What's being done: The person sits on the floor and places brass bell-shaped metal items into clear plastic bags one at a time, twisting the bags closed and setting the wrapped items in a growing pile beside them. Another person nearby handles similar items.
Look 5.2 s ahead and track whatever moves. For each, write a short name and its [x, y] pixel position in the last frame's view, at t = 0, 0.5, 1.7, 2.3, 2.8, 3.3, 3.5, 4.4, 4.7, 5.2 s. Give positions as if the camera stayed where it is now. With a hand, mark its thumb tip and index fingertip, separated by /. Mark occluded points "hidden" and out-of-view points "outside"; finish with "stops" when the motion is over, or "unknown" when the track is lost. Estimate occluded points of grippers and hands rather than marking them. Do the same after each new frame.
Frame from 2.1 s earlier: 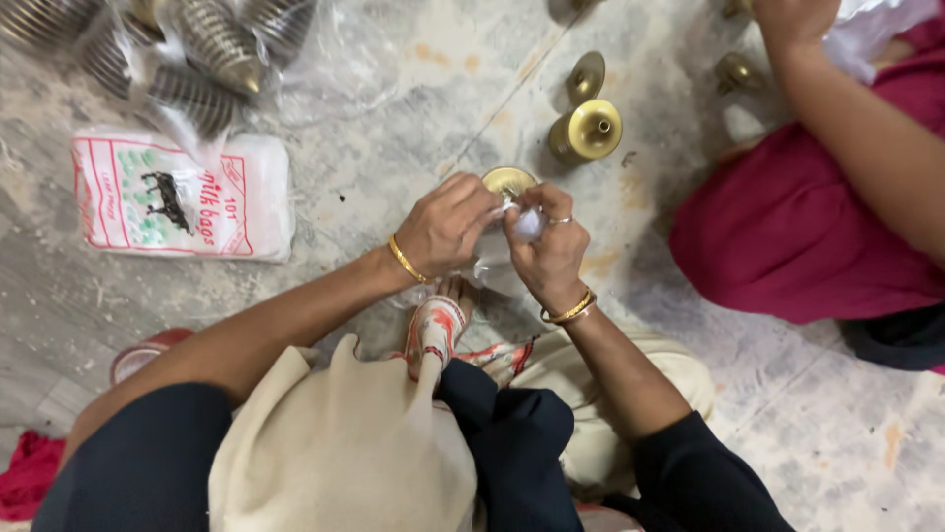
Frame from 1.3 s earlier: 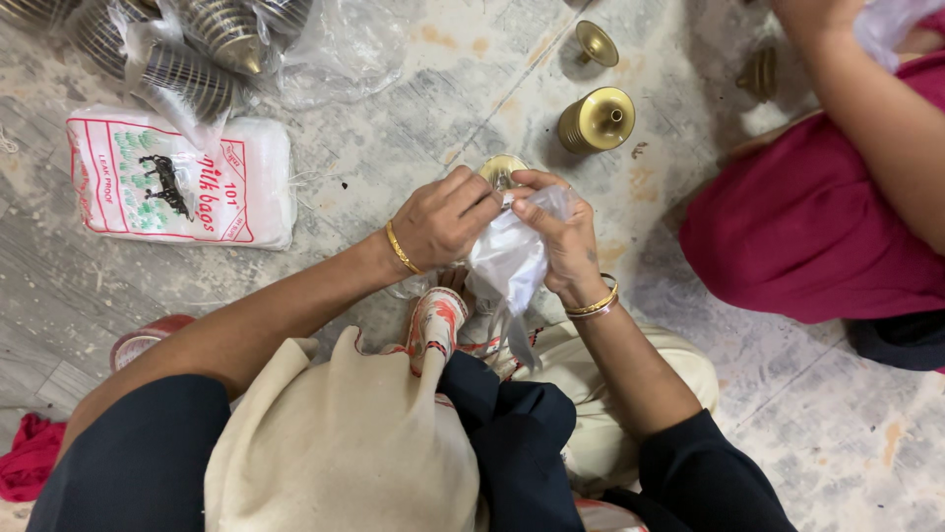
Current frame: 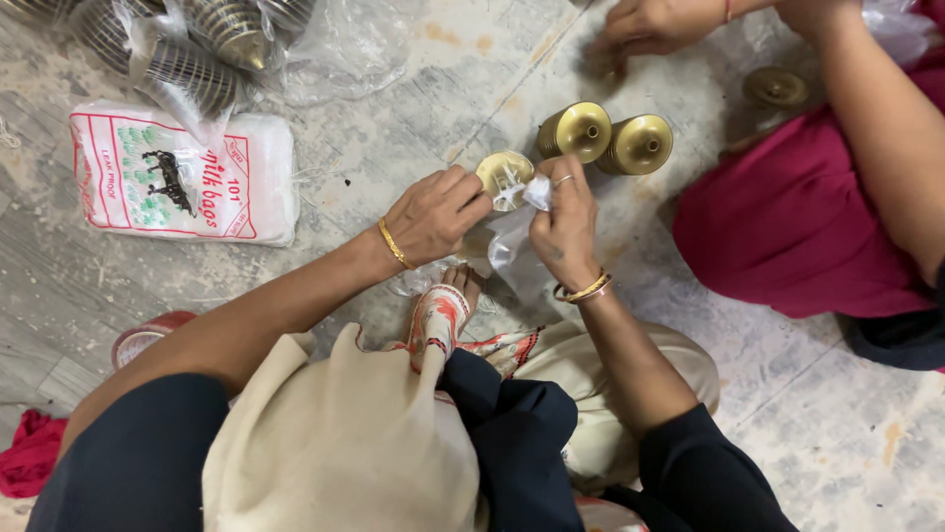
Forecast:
ribbed brass bell-shaped piece: [503, 182] [464, 146] [490, 153] [494, 161] [493, 187] [511, 142] [525, 128] [514, 106] [503, 114] [505, 119]
bunch of clear plastic bags: [520, 244] [487, 216] [516, 228] [506, 230] [530, 233] [531, 228] [536, 209] [539, 167] [540, 183] [552, 188]
clear plastic bag: [509, 189] [468, 152] [496, 159] [499, 164] [496, 187] [514, 146] [526, 134] [519, 111] [510, 114] [512, 119]
left hand: [466, 216]/[483, 204] [461, 175]/[460, 167] [490, 193]/[502, 188] [493, 162]/[510, 145] [501, 168]/[509, 166] [511, 169]/[515, 156] [516, 160]/[523, 141] [496, 134]/[509, 116] [482, 126]/[497, 113] [480, 118]/[490, 103]
right hand: [551, 203]/[542, 175] [483, 157]/[496, 139] [515, 159]/[517, 153] [523, 169]/[519, 167] [522, 186]/[534, 139] [523, 177]/[552, 133] [529, 163]/[566, 143] [517, 147]/[542, 118] [512, 145]/[540, 114] [522, 148]/[552, 116]

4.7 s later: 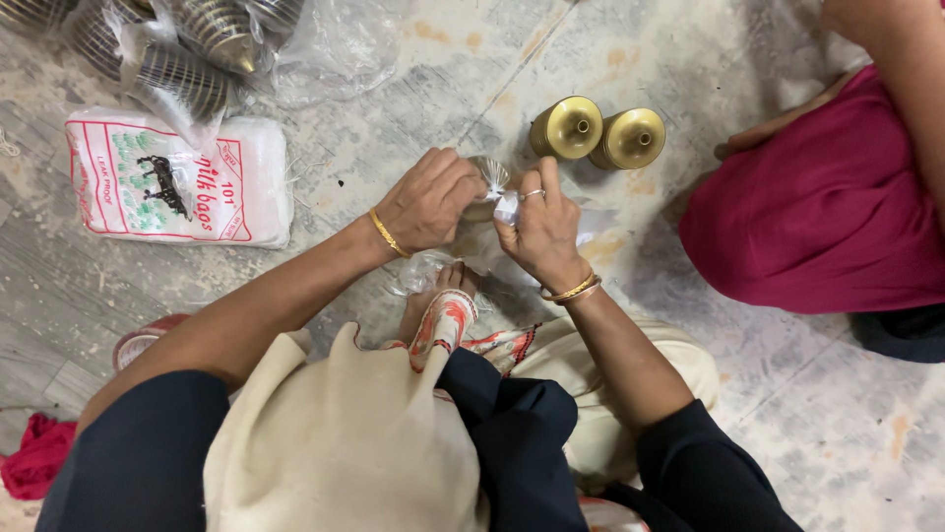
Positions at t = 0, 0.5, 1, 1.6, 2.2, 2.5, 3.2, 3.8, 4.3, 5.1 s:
ribbed brass bell-shaped piece: [567, 129] [567, 129] [567, 129] [552, 133] [446, 231] [433, 228] stops
bunch of clear plastic bags: [520, 239] [532, 241] [500, 238] [523, 263] [522, 317] [493, 315] [476, 322] [474, 341] [494, 330] [513, 309]
clear plastic bag: hidden hidden hidden hidden hidden hidden hidden hidden [448, 286] [456, 203]
left hand: [467, 197]/[478, 189] [466, 188]/[473, 178] outside [540, 166]/[580, 122] [459, 268]/[476, 232] [504, 316]/[501, 270] [484, 266]/[476, 256] [495, 298]/[490, 293] [440, 210]/[441, 212] [430, 167]/[433, 154]
right hand: [495, 206]/[518, 181] [505, 206]/[530, 180] [510, 206]/[509, 192] [546, 206]/[548, 198] [563, 254]/[563, 257] [546, 250]/[545, 253] [539, 249]/[546, 255] [526, 256]/[517, 259] [519, 270]/[549, 276] [481, 200]/[500, 169]

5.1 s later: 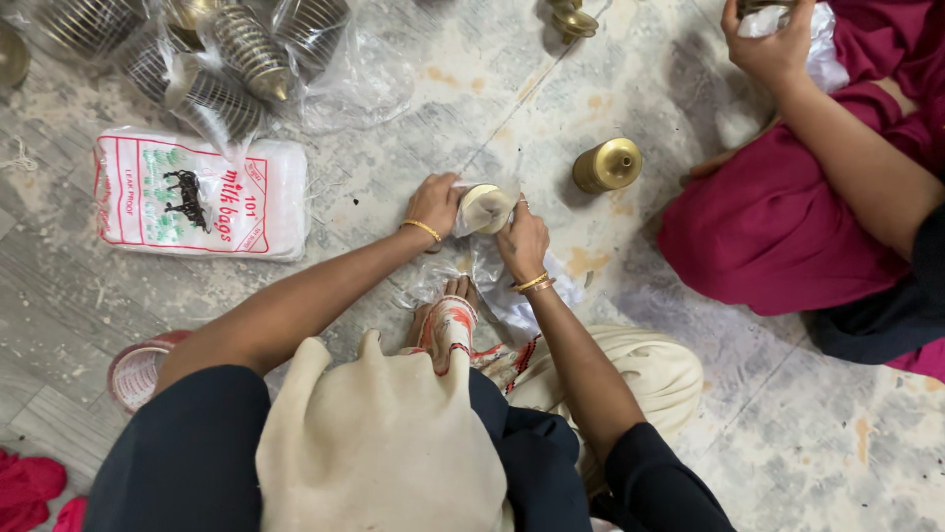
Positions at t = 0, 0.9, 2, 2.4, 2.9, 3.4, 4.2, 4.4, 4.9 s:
ribbed brass bell-shaped piece: [484, 208] [491, 220] [473, 231] [468, 223] [498, 245] [510, 272] [509, 214] [505, 189] [539, 214]
bunch of clear plastic bags: [529, 296] [535, 300] [504, 309] [505, 293] [528, 281] [551, 287] [641, 234] [597, 250] [591, 293]
clear plastic bag: [481, 210] [492, 226] [475, 237] [471, 231] [491, 252] [509, 255] [502, 210] [496, 191] [529, 216]
left hand: [462, 180]/[463, 171] [502, 243]/[506, 184] [482, 257]/[489, 210] [458, 259]/[475, 186] [454, 217]/[483, 198] [489, 260]/[489, 247] [459, 202]/[465, 176] [451, 190]/[470, 171] [482, 236]/[503, 228]
right hand: [502, 206]/[515, 184] [492, 221]/[507, 199] [496, 234]/[495, 219] [499, 200]/[491, 204] [516, 202]/[517, 207] [546, 196]/[540, 205] [558, 237]/[558, 229] [556, 227]/[555, 188] [603, 220]/[592, 211]

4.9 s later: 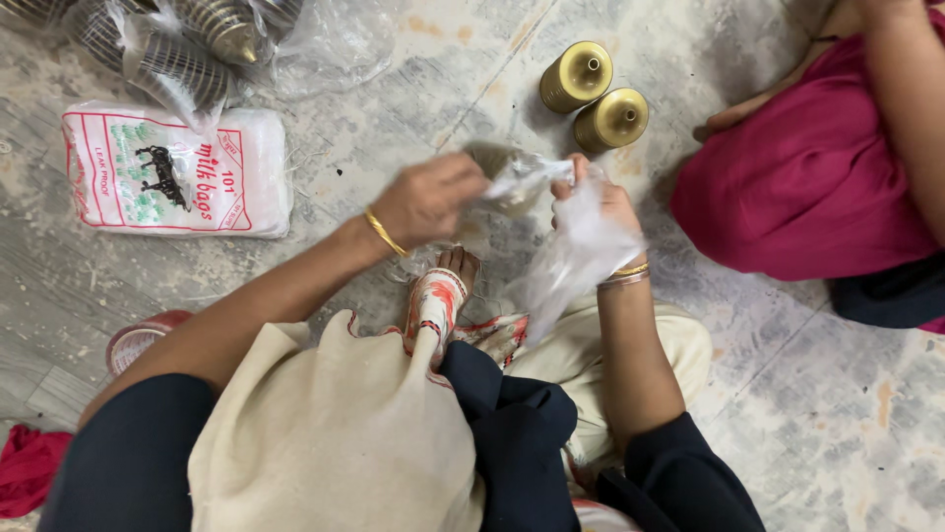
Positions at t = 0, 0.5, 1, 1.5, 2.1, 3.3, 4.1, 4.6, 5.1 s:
ribbed brass bell-shaped piece: [502, 174] [474, 230] [484, 226] [514, 179] [506, 218] [504, 196] [476, 233] [489, 225] [530, 170]
bunch of clear plastic bags: [576, 251] [509, 271] [515, 264] [514, 261] [512, 262] [511, 264] [503, 278] [524, 273] [537, 247]
clear plastic bag: [511, 177] [481, 216] [489, 215] [510, 190] [512, 210] [506, 204] [482, 225] [495, 219] [529, 178]
left hand: [463, 199]/[481, 189] [479, 201]/[486, 195] [483, 203]/[500, 197] [488, 204]/[511, 190] [504, 217]/[506, 211] [477, 218]/[483, 209] [484, 203]/[490, 195] [487, 217]/[502, 211] [499, 223]/[513, 209]
right hand: [587, 179]/[576, 169] [506, 205]/[504, 211] [530, 193]/[523, 195] [503, 220]/[522, 198] [529, 204]/[550, 178] [541, 215]/[538, 204] [504, 210]/[506, 212] [503, 221]/[528, 184] [530, 211]/[538, 203]

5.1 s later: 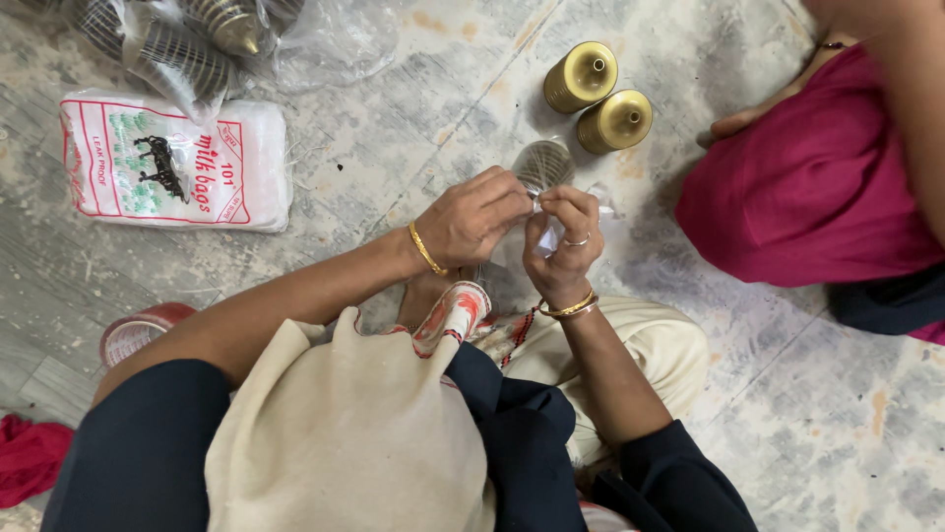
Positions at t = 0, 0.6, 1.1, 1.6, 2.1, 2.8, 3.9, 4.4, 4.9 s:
ribbed brass bell-shaped piece: [542, 170] [542, 174] [528, 181] [498, 208] [520, 179] [514, 187] hidden hidden hidden
bunch of clear plastic bags: [546, 244] [558, 242] [528, 265] [512, 262] [521, 243] [534, 221] [513, 238] [525, 215] [529, 214]
clear plastic bag: [540, 177] [542, 182] [529, 190] [505, 203] [517, 182] [512, 187] hidden hidden hidden
left hand: [510, 221]/[525, 207] [531, 237]/[536, 223] [523, 212]/[524, 199] [498, 202]/[500, 187] [500, 185]/[492, 182] [499, 179]/[492, 181] unknown
right hand: [540, 209]/[549, 202] [560, 213]/[565, 207] [539, 212]/[547, 201] [521, 205]/[524, 193] [509, 205]/[511, 194] [496, 209]/[520, 188] [530, 196]/[541, 166] [547, 175]/[563, 166] [565, 174]/[577, 170]

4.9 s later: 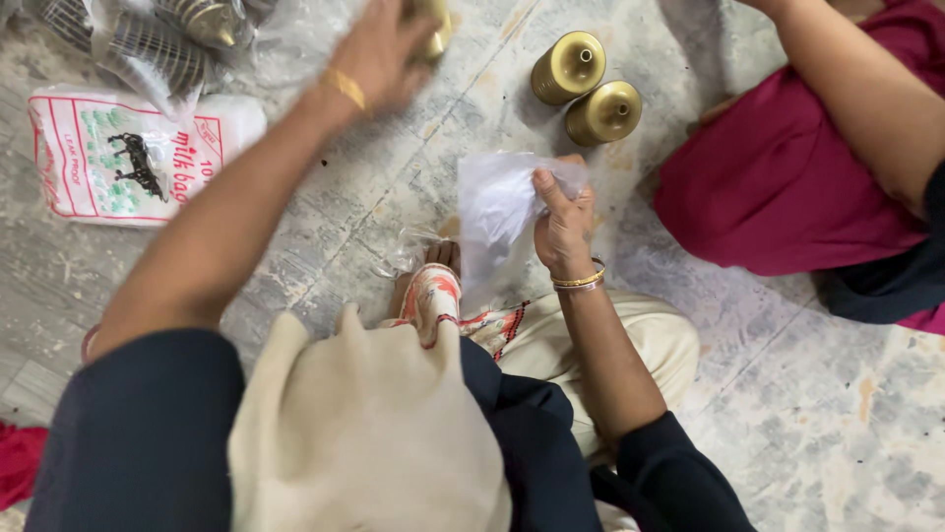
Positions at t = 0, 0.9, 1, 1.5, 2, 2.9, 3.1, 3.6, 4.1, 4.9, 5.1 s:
ribbed brass bell-shaped piece: [427, 30] [438, 157] [438, 157] [438, 157] [438, 157] [438, 157] [438, 157] [429, 221] [393, 170] [444, 150] hidden
bunch of clear plastic bags: [505, 210] [492, 238] [493, 239] [488, 245] [502, 275] [511, 256] [521, 253] [496, 261] [500, 220] [525, 227] [523, 245]
clear plastic bag: hidden hidden hidden hidden [465, 234] [451, 188] [450, 193] [447, 218] [464, 173] [474, 152] [496, 180]
left hand: [431, 73]/[442, 15] [498, 182]/[485, 177] [499, 179]/[486, 176] [509, 205]/[503, 200] [450, 202]/[453, 183] [443, 123]/[439, 125] [441, 135]/[441, 134] [440, 156]/[445, 164] [445, 187]/[438, 176] [432, 177]/[455, 153] [465, 228]/[485, 223]
right hand: [539, 170]/[551, 166] [521, 165]/[530, 175] [519, 179]/[533, 173] [533, 169]/[518, 176] [503, 217]/[531, 221] [481, 165]/[491, 149] [488, 176]/[488, 152] [470, 157]/[472, 162] [518, 172]/[505, 165] [527, 149]/[526, 156] [508, 176]/[507, 176]

